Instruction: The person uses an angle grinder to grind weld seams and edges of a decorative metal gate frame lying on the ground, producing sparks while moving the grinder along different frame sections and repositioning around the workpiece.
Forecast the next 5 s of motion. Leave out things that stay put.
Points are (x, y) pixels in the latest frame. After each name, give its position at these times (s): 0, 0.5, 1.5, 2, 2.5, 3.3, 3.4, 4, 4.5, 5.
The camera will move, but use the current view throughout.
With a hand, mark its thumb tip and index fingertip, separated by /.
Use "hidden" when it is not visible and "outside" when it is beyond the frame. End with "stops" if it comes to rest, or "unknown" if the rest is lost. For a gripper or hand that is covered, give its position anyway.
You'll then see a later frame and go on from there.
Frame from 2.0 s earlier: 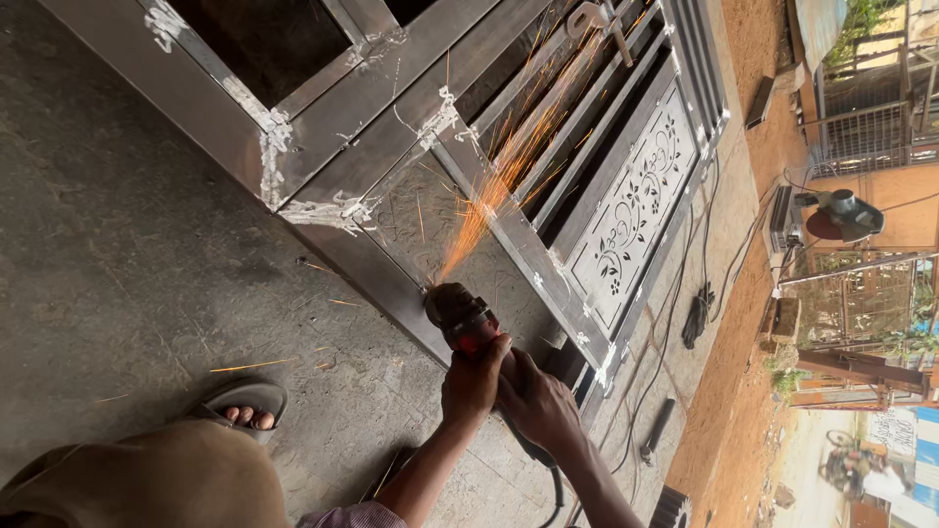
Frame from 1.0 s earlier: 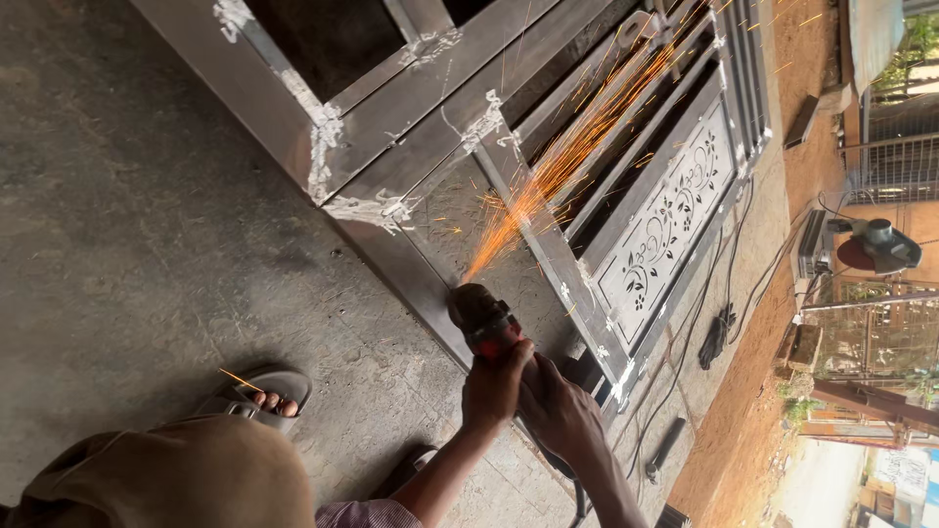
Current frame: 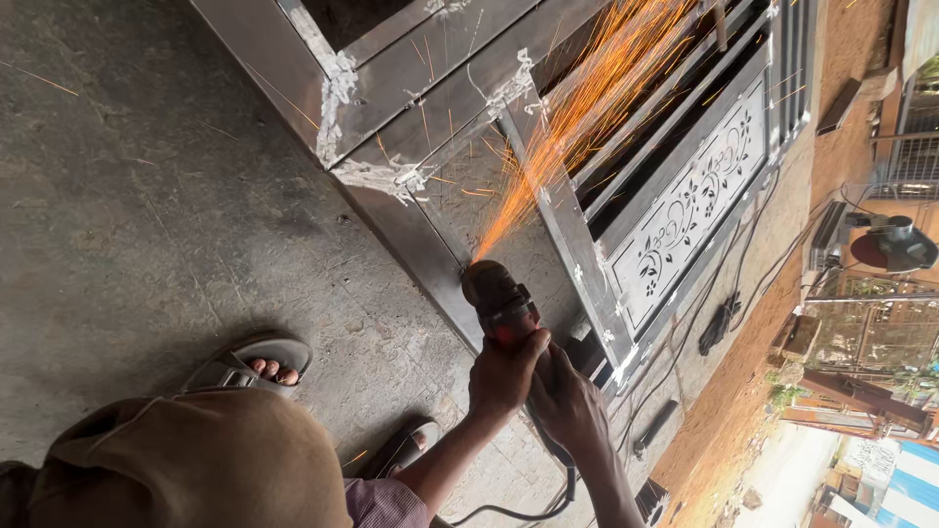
red and black corded angle grinder: (516, 329) (516, 329) (517, 329) (513, 326) (514, 324) (515, 325) (519, 328) (516, 325) (509, 328) (561, 345)
left hand: (548, 330)/(513, 330) (547, 331)/(512, 327) (548, 329)/(513, 324) (545, 326)/(512, 314) (549, 323)/(520, 309) (547, 324)/(527, 312) (550, 326)/(529, 313) (547, 323)/(529, 308) (546, 322)/(526, 308) (600, 340)/(592, 320)
right hand: (528, 371)/(546, 335) (527, 372)/(545, 337) (529, 369)/(545, 338) (525, 367)/(545, 333) (526, 366)/(547, 330) (524, 365)/(547, 328) (524, 367)/(548, 330) (523, 364)/(547, 329) (515, 369)/(542, 335) (552, 382)/(571, 375)

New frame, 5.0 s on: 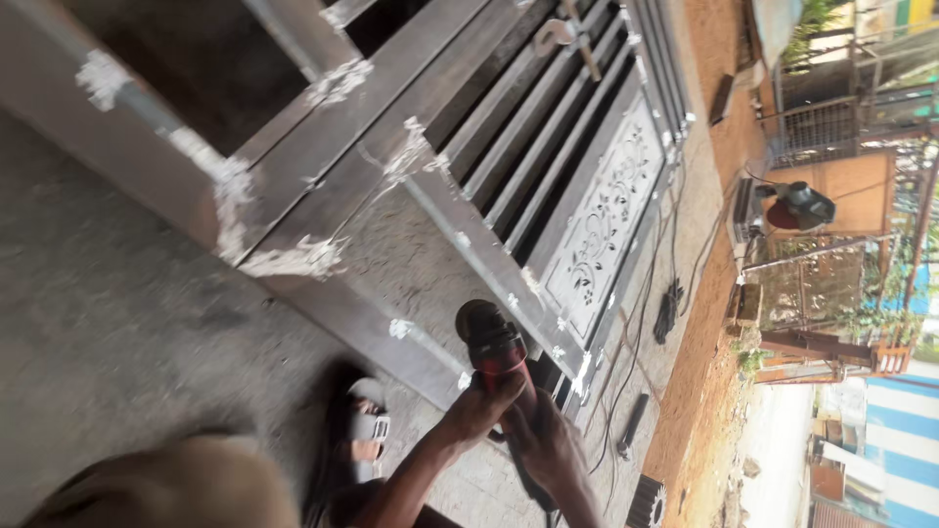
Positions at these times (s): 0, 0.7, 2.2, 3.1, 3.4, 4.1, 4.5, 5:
red and black corded angle grinder: (506, 375) (521, 303) (527, 301) stops
left hand: (533, 366)/(528, 346) (553, 304)/(524, 309) (563, 295)/(532, 313) (564, 295)/(537, 307) (563, 290)/(535, 303) (565, 284)/(546, 298) (562, 285)/(542, 307) (566, 285)/(547, 300)
right hand: (507, 412)/(526, 400) (521, 324)/(531, 311) (528, 323)/(538, 321) (530, 322)/(541, 315) stops

